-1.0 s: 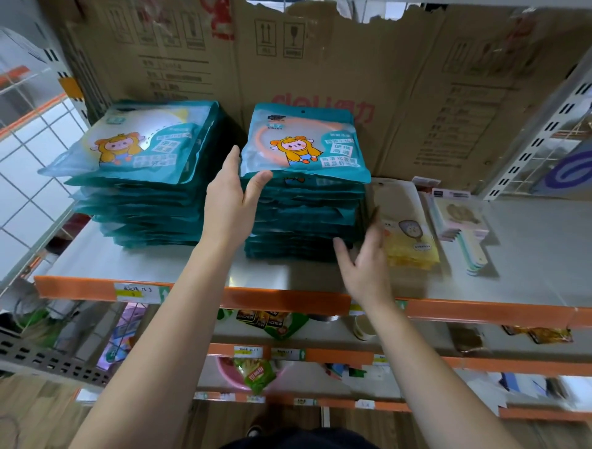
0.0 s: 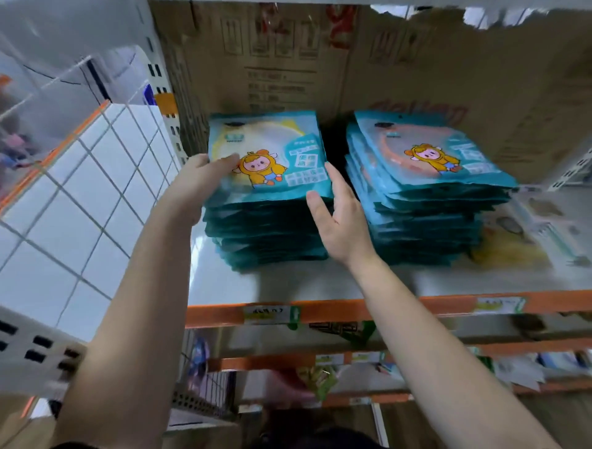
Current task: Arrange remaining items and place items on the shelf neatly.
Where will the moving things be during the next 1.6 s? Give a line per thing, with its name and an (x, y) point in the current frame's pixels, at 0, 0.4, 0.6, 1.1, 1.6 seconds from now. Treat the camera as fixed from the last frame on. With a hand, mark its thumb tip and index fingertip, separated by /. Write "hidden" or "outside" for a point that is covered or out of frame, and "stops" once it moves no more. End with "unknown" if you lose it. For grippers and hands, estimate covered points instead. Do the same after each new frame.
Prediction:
stack of teal packets with yellow rings: (265, 185) (268, 187) (268, 187) (283, 187) (282, 189)
left hand: (237, 153)/(236, 166) (200, 142)/(229, 161) (210, 193)/(228, 200) (223, 198)/(241, 213) (217, 201)/(242, 209)
right hand: (310, 192)/(328, 164) (298, 222)/(344, 174) (293, 261)/(312, 224) (313, 242)/(322, 240) (329, 256)/(330, 234)

